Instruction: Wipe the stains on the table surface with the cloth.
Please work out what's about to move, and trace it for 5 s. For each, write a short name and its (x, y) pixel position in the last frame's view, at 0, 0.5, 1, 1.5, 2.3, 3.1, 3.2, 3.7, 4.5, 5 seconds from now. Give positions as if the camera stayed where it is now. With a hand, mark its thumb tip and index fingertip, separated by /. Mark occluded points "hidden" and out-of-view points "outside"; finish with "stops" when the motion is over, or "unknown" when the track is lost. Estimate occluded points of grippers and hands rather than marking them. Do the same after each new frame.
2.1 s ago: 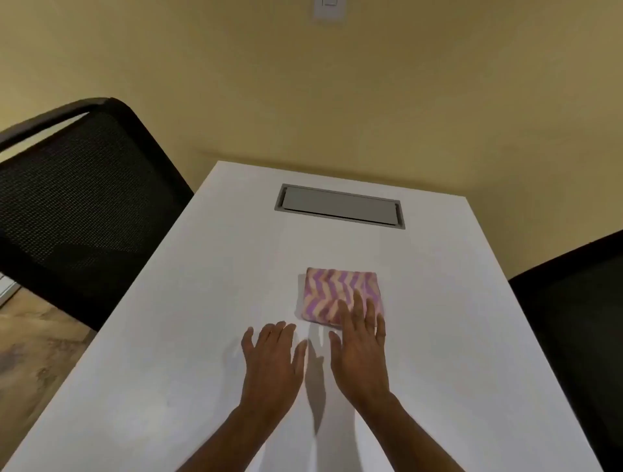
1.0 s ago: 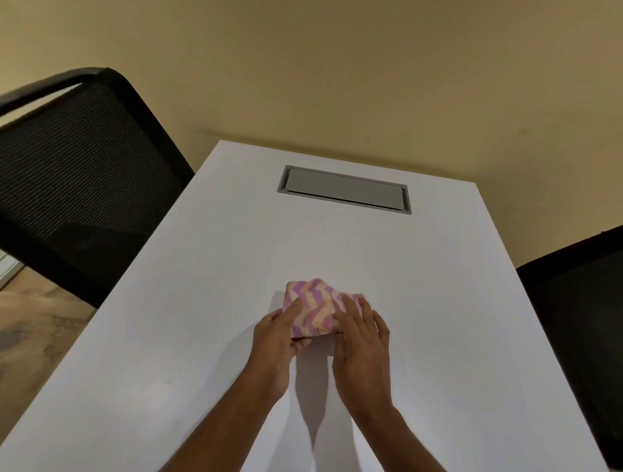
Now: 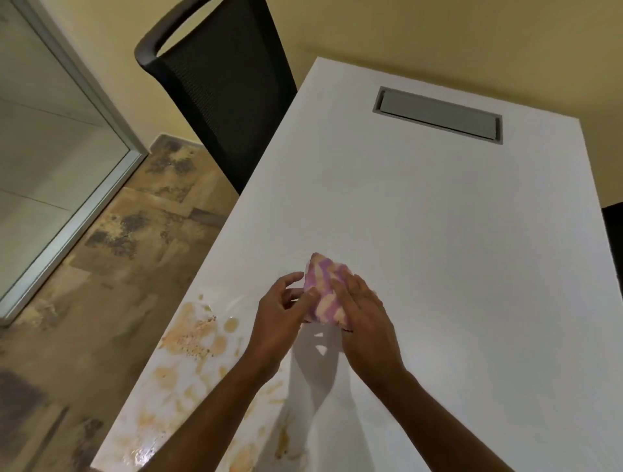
purple and cream zigzag cloth: (331, 292) (321, 367) (335, 417) (342, 457) outside outside outside (196, 468) outside (115, 454)
left hand: (313, 287)/(304, 272) (242, 337)/(241, 307) (215, 357)/(210, 322) (139, 409)/(126, 368) (126, 464)/(119, 407) outside/(101, 434) outside/(92, 436) outside/(69, 438) outside/(11, 451) outside/(21, 441)
right hand: (333, 316)/(336, 276) (297, 391)/(304, 350) (318, 445)/(315, 403) (311, 462)/(331, 411) outside/(297, 440) outside/(187, 446) outside (176, 466)/(183, 414) outside/(103, 467) (105, 467)/(93, 424)

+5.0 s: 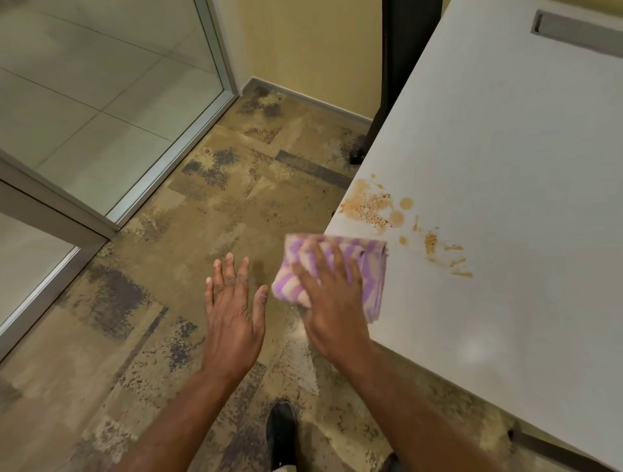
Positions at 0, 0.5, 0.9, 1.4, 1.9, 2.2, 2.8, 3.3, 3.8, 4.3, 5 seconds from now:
purple and cream zigzag cloth: (332, 276) (342, 268) (409, 300) (413, 305) (401, 286) (452, 259) (441, 244) (466, 256) (433, 223) (397, 231) (361, 268)
left hand: (260, 289)/(242, 255) (265, 286)/(248, 256) (286, 287)/(264, 250) (302, 265)/(292, 234) (300, 267)/(287, 235) (307, 259)/(300, 230) (311, 256)/(304, 218) (313, 253)/(306, 204) (311, 253)/(296, 209) (312, 248)/(297, 214) (319, 221)/(306, 190)
right hand: (304, 298)/(300, 254) (314, 287)/(309, 246) (398, 329)/(382, 283) (396, 338)/(385, 290) (379, 313)/(376, 264) (422, 258)/(430, 230) (408, 252)/(412, 216) (445, 268)/(444, 240) (417, 233)/(420, 206) (385, 255)/(377, 217) (337, 301)/(335, 248)

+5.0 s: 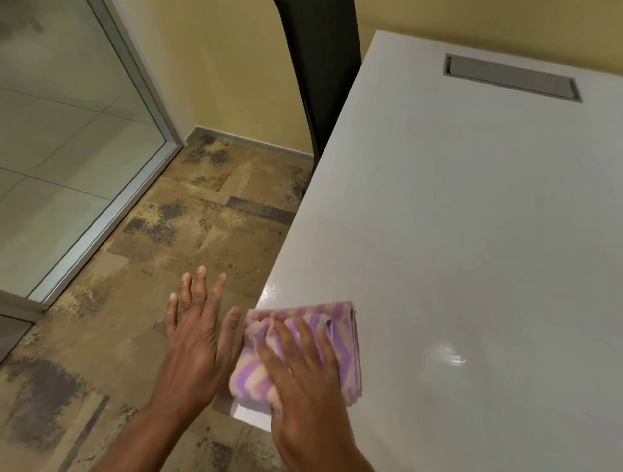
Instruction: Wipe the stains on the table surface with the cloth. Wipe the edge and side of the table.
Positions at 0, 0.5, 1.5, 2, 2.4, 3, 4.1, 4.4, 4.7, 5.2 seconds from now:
purple and cream zigzag cloth: (297, 354) (428, 308) (437, 355) (477, 391) (409, 435) (375, 395) (305, 366) (321, 346) (288, 330) (313, 270)
left hand: (234, 313)/(221, 272) (278, 336)/(264, 287) (359, 369)/(338, 314) (337, 350)/(323, 296) (318, 312)/(318, 266) (347, 239)/(351, 210) (364, 218)/(378, 207) (365, 214)/(379, 207) (369, 207)/(388, 204) (370, 212)/(389, 215)
right hand: (271, 404)/(264, 335) (395, 309)/(400, 273) (403, 364)/(405, 314) (437, 390)/(450, 342) outside/(384, 406) (343, 422)/(356, 363) (288, 353)/(319, 339) (297, 314)/(348, 317) (270, 321)/(311, 321) (292, 254)/(333, 254)

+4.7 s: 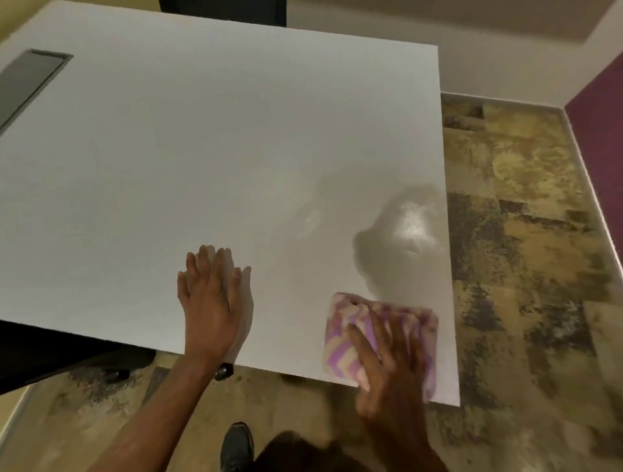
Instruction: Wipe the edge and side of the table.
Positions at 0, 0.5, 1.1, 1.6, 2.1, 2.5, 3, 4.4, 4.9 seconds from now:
purple and cream zigzag cloth: (381, 346) (312, 330) (355, 322) (358, 369) (281, 324) (350, 300) (352, 360) (346, 301) (355, 239)
left hand: (231, 272)/(219, 252) (237, 270)/(230, 251) (238, 273)/(229, 262) (227, 269)/(229, 245) (215, 234)/(212, 214) (220, 234)/(220, 212) (226, 240)/(227, 214) (242, 237)/(250, 212) (273, 195)/(278, 177)
right hand: (377, 367)/(364, 324) (291, 360)/(291, 309) (321, 331)/(335, 288) (337, 377)/(349, 337) (253, 343)/(262, 293) (316, 277)/(342, 252) (320, 373)/(342, 332) (318, 320)/(333, 276) (327, 245)/(341, 214)

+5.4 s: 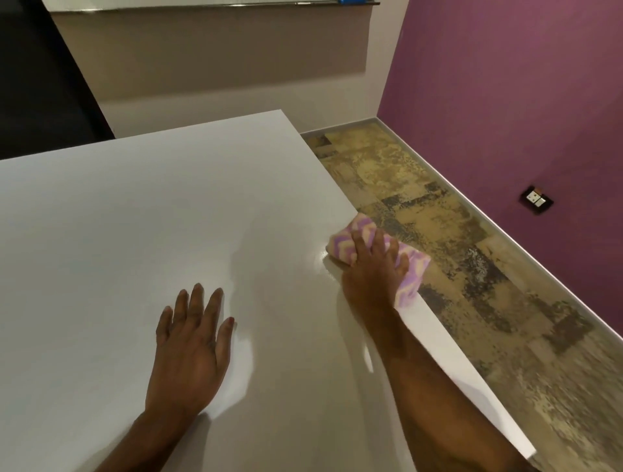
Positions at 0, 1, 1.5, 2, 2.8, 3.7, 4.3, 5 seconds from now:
purple and cream zigzag cloth: (380, 259) (337, 283) (304, 424) (338, 419) outside outside outside outside
left hand: (226, 323)/(215, 296) (213, 323)/(210, 297) (198, 375)/(194, 349) outside/(174, 436) outside outside outside outside
right hand: (349, 258)/(358, 230) (307, 289)/(306, 255) outside/(263, 418) (300, 441)/(297, 381) outside outside outside outside

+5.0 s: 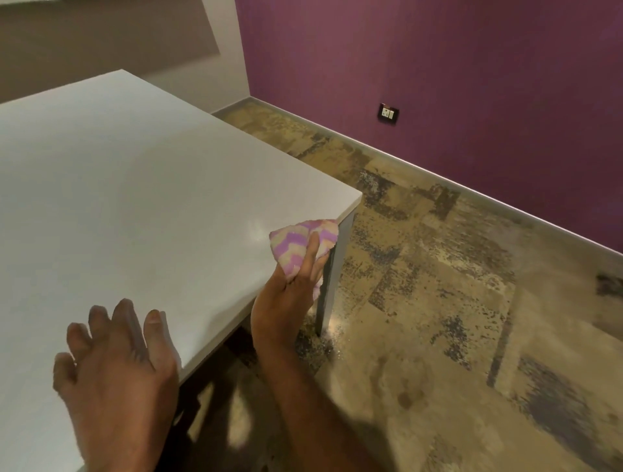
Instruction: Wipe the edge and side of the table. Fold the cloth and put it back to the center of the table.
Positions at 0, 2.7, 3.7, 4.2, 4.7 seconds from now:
purple and cream zigzag cloth: (304, 253) (334, 343) (443, 282) (444, 177) (400, 155)
left hand: (147, 318)/(130, 323) (259, 240)/(242, 230) (362, 228)/(325, 207) (362, 190)/(324, 179) (338, 177)/(307, 174)
right hand: (287, 266)/(314, 232) (330, 324)/(327, 324) (437, 277)/(434, 271) (445, 166)/(427, 170) (399, 145)/(386, 151)

